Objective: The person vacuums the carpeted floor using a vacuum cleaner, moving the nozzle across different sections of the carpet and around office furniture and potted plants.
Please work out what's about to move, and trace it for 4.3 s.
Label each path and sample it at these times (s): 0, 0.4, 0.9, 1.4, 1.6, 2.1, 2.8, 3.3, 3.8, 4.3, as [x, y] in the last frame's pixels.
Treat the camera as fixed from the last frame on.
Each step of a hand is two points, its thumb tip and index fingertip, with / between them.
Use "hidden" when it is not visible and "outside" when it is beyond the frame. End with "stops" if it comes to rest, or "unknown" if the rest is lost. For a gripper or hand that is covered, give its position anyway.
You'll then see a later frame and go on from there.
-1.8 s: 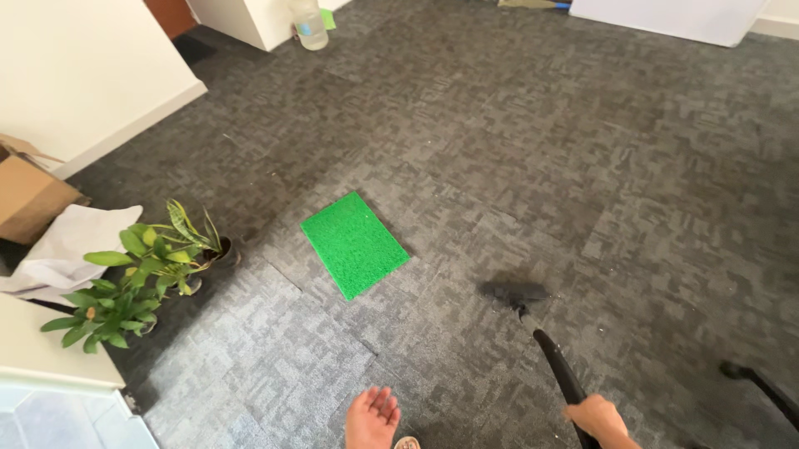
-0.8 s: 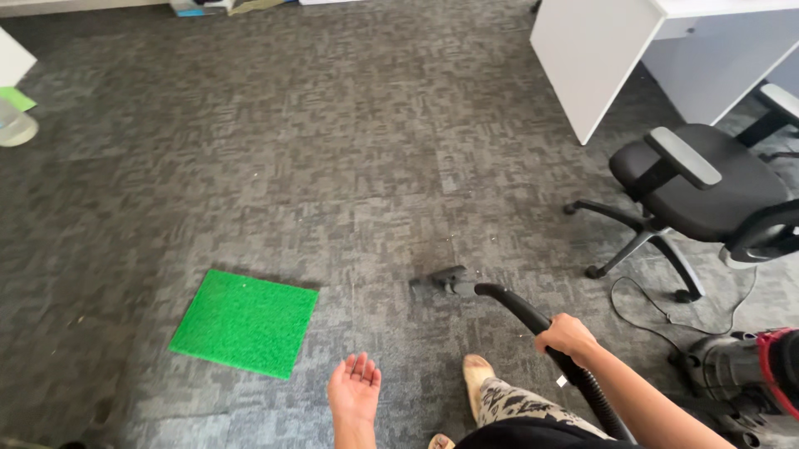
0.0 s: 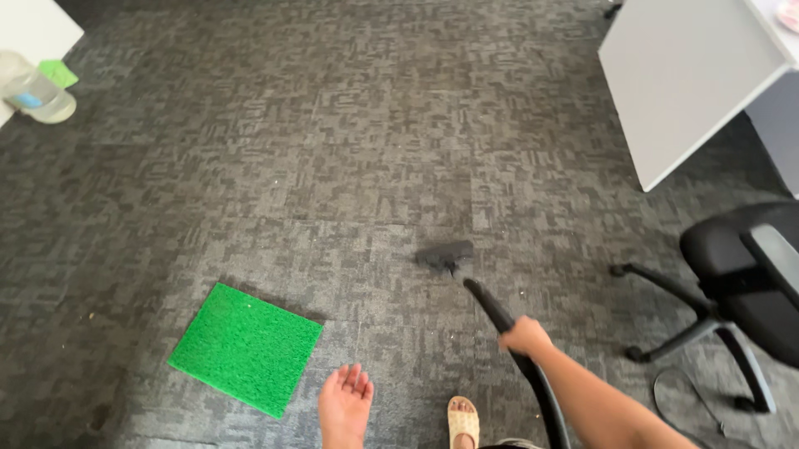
vacuum cleaner wand with black handle and floor nozzle: [479, 293] [513, 306] [464, 203] [425, 137] [445, 140] [451, 109] [456, 141] [435, 116] [349, 88] [361, 118]
left hand: [333, 367]/[346, 362] [391, 301]/[401, 302] [378, 218]/[381, 223] [398, 162]/[390, 125] [423, 151]/[426, 122] [442, 124]/[443, 107] [433, 115]/[432, 112] [400, 115]/[400, 116] [348, 135]/[346, 138] [353, 141]/[349, 134]
right hand: [499, 342]/[513, 331] [555, 375]/[564, 367] [495, 261]/[506, 261] [446, 181]/[457, 180] [448, 170]/[459, 172] [465, 142]/[477, 140] [477, 172]/[487, 174] [454, 151]/[466, 150] [378, 112]/[385, 111] [388, 140]/[395, 140]

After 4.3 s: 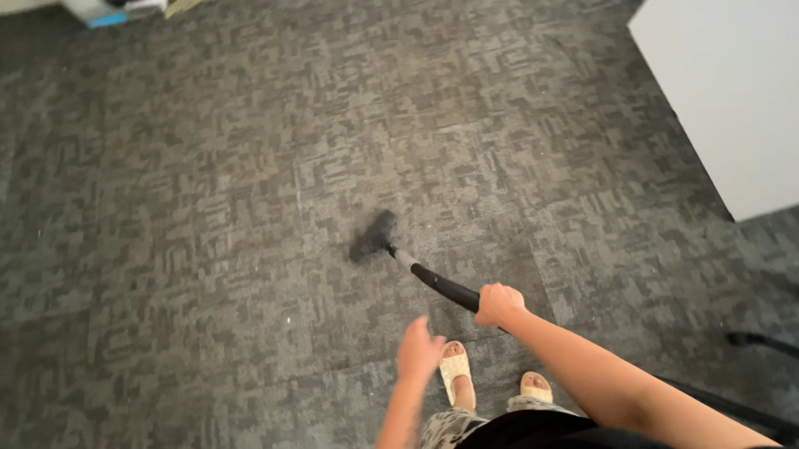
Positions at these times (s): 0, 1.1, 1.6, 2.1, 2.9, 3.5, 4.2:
vacuum cleaner wand with black handle and floor nozzle: [427, 277] [532, 388] [629, 443] outside outside outside outside
left hand: [442, 336]/[426, 317] outside/[569, 425] outside outside outside outside outside
right hand: [484, 317]/[487, 306] outside outside outside outside outside outside

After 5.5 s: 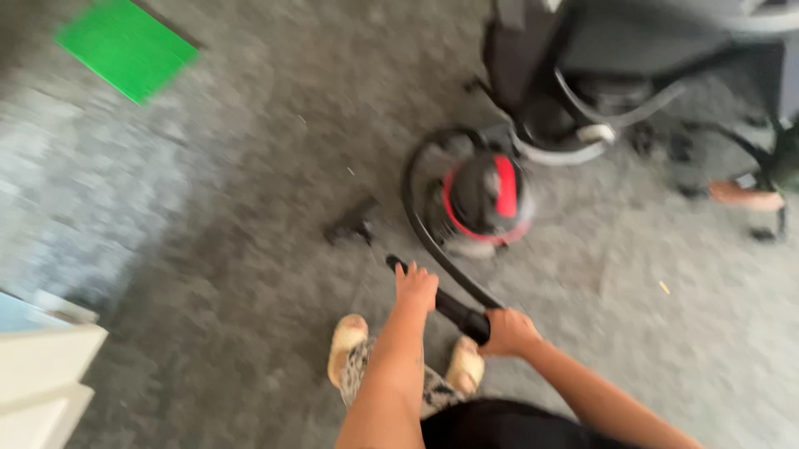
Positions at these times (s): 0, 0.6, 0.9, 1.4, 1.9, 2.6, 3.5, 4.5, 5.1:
vacuum cleaner wand with black handle and floor nozzle: [396, 264] [448, 315] [409, 302] [288, 289] [289, 263] [197, 117] outside outside outside
left hand: [429, 302]/[434, 289] [488, 364]/[486, 354] [466, 340]/[462, 327] [352, 287]/[351, 281] [284, 343]/[268, 336] [185, 223]/[171, 226] [112, 122]/[106, 124] [121, 59]/[120, 62] [153, 32]/[152, 39]
right hand: [479, 351]/[486, 325] [543, 409]/[543, 370] [515, 363]/[512, 332] [377, 305]/[375, 293] [360, 274]/[363, 264] [254, 143]/[261, 141] [180, 32]/[199, 37] [214, 28]/[225, 33] outside

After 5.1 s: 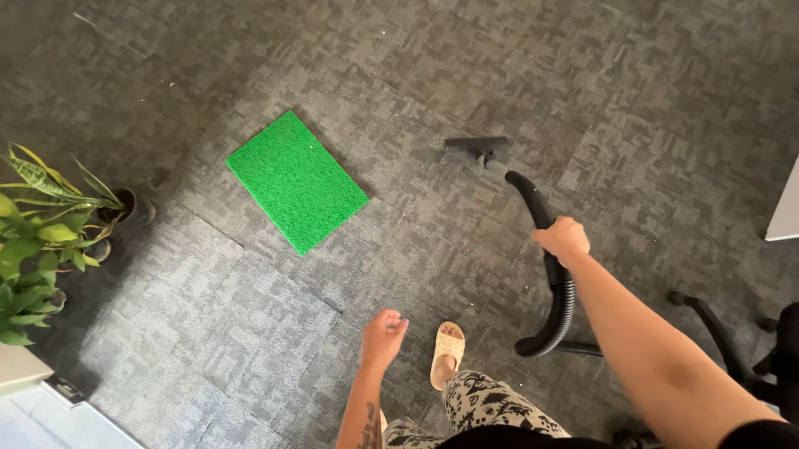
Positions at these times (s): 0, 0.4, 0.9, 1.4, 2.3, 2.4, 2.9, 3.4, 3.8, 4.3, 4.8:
vacuum cleaner wand with black handle and floor nozzle: [522, 185] [529, 224] [526, 310] [519, 387] [629, 287] [625, 288] [600, 349] outside outside outside [550, 421]
left hand: [406, 319]/[398, 314] [406, 317]/[397, 311] [407, 336]/[401, 328] [415, 353]/[412, 346] [462, 355]/[448, 332] [451, 366]/[436, 343] [438, 402]/[427, 381] [418, 439]/[413, 419] outside outside outside
right hand: [535, 239]/[547, 239] [540, 281]/[549, 280] [540, 384]/[545, 389] outside [629, 343]/[639, 354] [620, 339]/[625, 350] [597, 409]/[601, 417] outside outside outside outside

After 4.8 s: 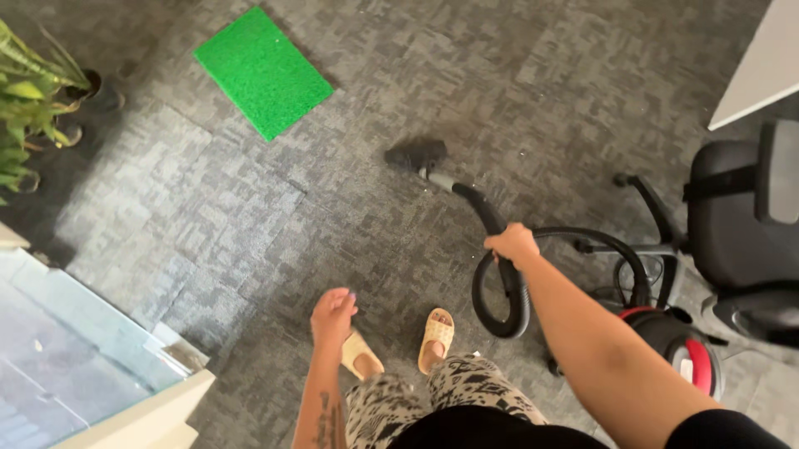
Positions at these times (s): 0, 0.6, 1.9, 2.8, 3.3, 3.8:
vacuum cleaner wand with black handle and floor nozzle: [468, 195] [486, 276] outside outside [501, 418] outside
left hand: [351, 293]/[347, 288] [361, 323]/[357, 316] outside outside outside outside
right hand: [484, 241]/[494, 243] [515, 336]/[521, 345] outside outside outside outside

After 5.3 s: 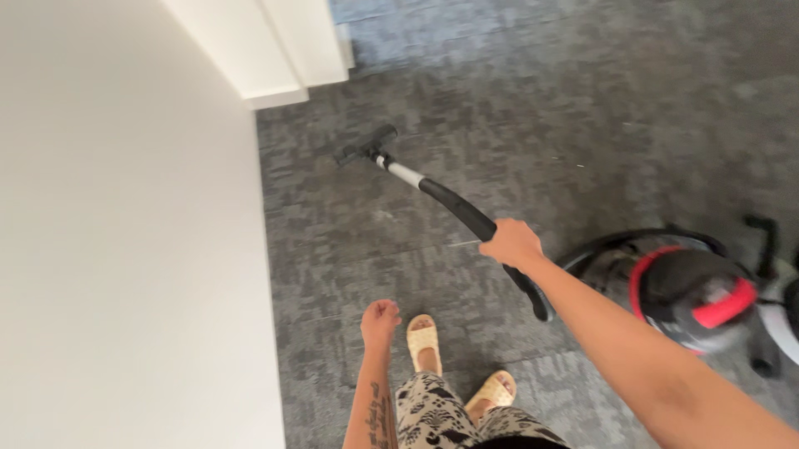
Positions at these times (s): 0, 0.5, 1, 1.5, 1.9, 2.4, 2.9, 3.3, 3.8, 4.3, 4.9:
vacuum cleaner wand with black handle and floor nozzle: [434, 190] [428, 230] [490, 286] [559, 343] [572, 292] [577, 313] [591, 406] [613, 445] [541, 329] [510, 331] [585, 380]
left hand: [395, 300]/[395, 299] [372, 277]/[374, 275] [416, 289]/[415, 288] [460, 337]/[458, 334] [444, 380]/[441, 372] [423, 422]/[421, 415] outside/[423, 441] outside [451, 445]/[449, 436] outside [492, 415]/[489, 406]
right hand: [487, 250]/[495, 242] [484, 275]/[487, 264] [556, 345]/[555, 331] [635, 424]/[636, 405] [625, 368]/[636, 352] [616, 382]/[619, 376] outside outside [610, 381]/[615, 373] [574, 367]/[571, 345] [680, 447]/[676, 426]

